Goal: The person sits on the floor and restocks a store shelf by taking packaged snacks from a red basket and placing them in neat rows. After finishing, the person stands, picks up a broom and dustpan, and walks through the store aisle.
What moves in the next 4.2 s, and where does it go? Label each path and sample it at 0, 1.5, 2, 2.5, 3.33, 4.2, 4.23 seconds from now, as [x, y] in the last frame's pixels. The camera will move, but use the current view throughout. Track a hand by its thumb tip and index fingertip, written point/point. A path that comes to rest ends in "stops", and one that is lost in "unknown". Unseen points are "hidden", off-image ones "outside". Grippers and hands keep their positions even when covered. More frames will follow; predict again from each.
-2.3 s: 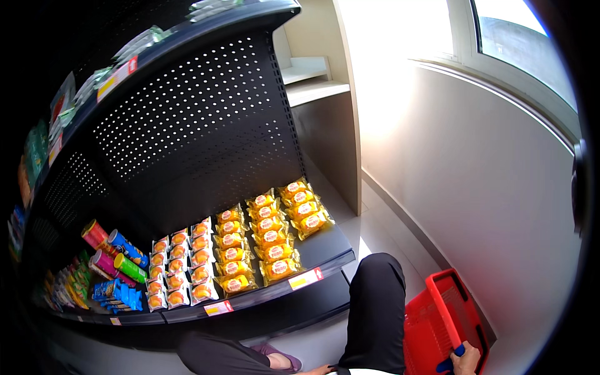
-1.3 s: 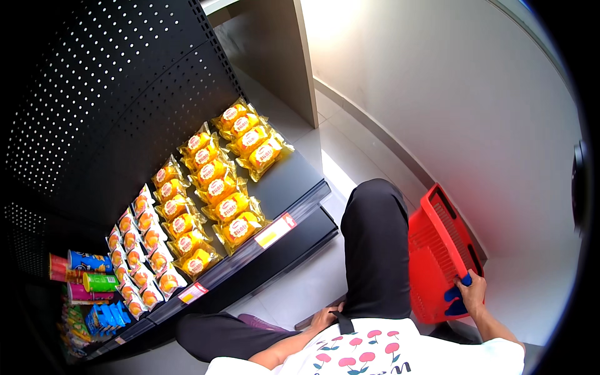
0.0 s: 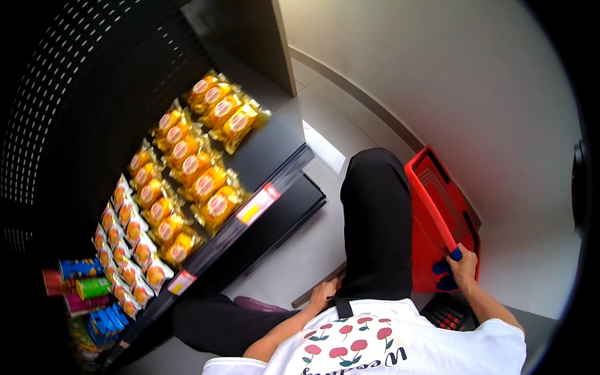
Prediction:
red plastic shopping basket: [441, 225] [425, 220] [424, 218] [425, 219] [429, 222] [439, 229] [440, 229]
wooden folding stool: [321, 288] [333, 312] [333, 309] [336, 312] [323, 293] [292, 301] [296, 304]
blue cloth: [446, 269] [449, 273] [448, 274] [449, 268] [447, 270] [459, 274] [460, 274]
left hand: [338, 285]/[337, 283] [350, 300]/[336, 297] [351, 299]/[334, 298] [354, 303]/[337, 308] [333, 296]/[314, 292] [327, 298]/[303, 290] [328, 301]/[304, 293]
right hand: [447, 254]/[453, 252] [451, 264]/[459, 266] [449, 265]/[457, 266] [450, 261]/[456, 260] [447, 262]/[451, 259] [454, 260]/[460, 254] [455, 260]/[462, 254]

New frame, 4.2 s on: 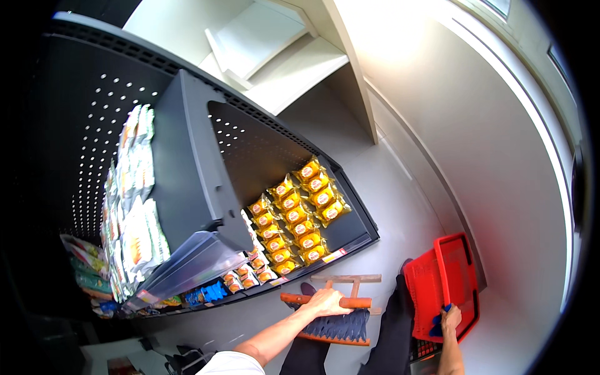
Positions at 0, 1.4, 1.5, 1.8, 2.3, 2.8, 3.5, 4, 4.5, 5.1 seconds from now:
red plastic shopping basket: [442, 286] [427, 300] [428, 300] [424, 290] [425, 284] [408, 285] [297, 307] [262, 317] [245, 333] [188, 348]
wooden folding stool: [336, 309] [290, 342] [291, 341] [293, 340] [296, 339] [300, 358] [252, 368] outside outside outside
blue cloth: [440, 322] [419, 335] [420, 334] [420, 330] [429, 318] hidden hidden hidden hidden [195, 354]
left hand: [348, 313]/[341, 305] [311, 359]/[301, 339] [313, 357]/[302, 338] [317, 356]/[304, 337] [318, 357]/[305, 337] [324, 366]/[310, 353] [256, 370]/[256, 364] outside outside outside
right hand: [441, 311]/[448, 309] [418, 327]/[428, 324] [420, 324]/[429, 321] [419, 320]/[430, 317] [424, 313]/[435, 309] [396, 292]/[408, 283] [281, 312]/[287, 301] [257, 322]/[262, 313] [253, 345]/[256, 339] [191, 351]/[189, 347]

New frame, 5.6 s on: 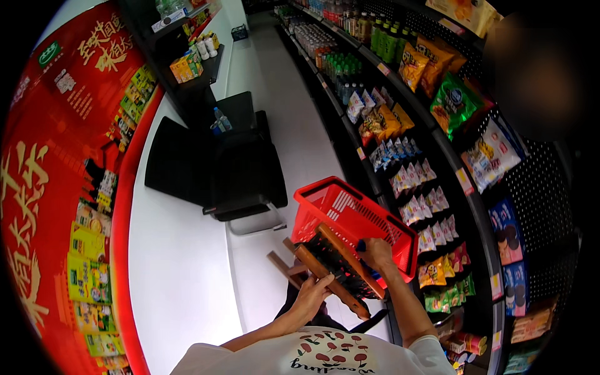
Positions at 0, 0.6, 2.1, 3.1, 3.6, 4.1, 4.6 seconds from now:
red plastic shopping basket: [354, 225] [324, 162] [278, 67] [270, 42] [257, 35] [251, 30] [253, 25]
wooden folding stool: [325, 272] [309, 193] [279, 76] [270, 51] [260, 41] [255, 35] [255, 29]
blue cloth: [363, 248] [330, 183] [287, 76] [275, 47] [264, 37] [258, 32] [260, 26]
left hand: [329, 275]/[331, 269] [306, 196]/[316, 206] [278, 73]/[290, 80] [252, 11]/[252, 11] outside outside outside
right hand: [359, 253]/[363, 246] [327, 189]/[333, 185] [289, 75]/[289, 77] [276, 46]/[276, 47] [265, 37]/[264, 38] [258, 32]/[259, 33] [259, 25]/[259, 27]

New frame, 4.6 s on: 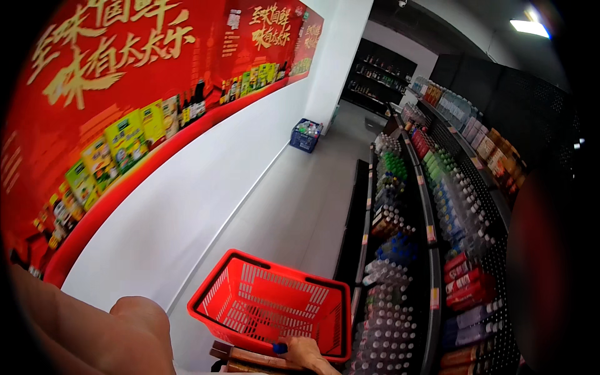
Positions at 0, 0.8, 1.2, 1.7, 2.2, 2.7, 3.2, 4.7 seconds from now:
red plastic shopping basket: [274, 305] [307, 197] [320, 166] [331, 138] [334, 126] [344, 117] [348, 110] [374, 108]
wooden folding stool: [251, 360] [317, 224] [324, 181] [327, 146] [332, 133] [343, 119] [345, 111] [364, 106]
blue cloth: [280, 348] [300, 221] [314, 182] [326, 149] [329, 132] [339, 122] [344, 114] [373, 109]
left hand: outside/[73, 332] [306, 209]/[303, 210] [324, 169]/[323, 169] [330, 139]/[328, 142] [331, 129]/[330, 131] [344, 114]/[343, 112] [347, 107]/[345, 107] [360, 102]/[358, 104]
right hand: [276, 353]/[279, 344] [301, 224]/[302, 222] [316, 184]/[316, 185] [326, 149]/[327, 151] [331, 133]/[331, 135] [341, 122]/[341, 124] [345, 114]/[346, 115] [374, 109]/[374, 109]

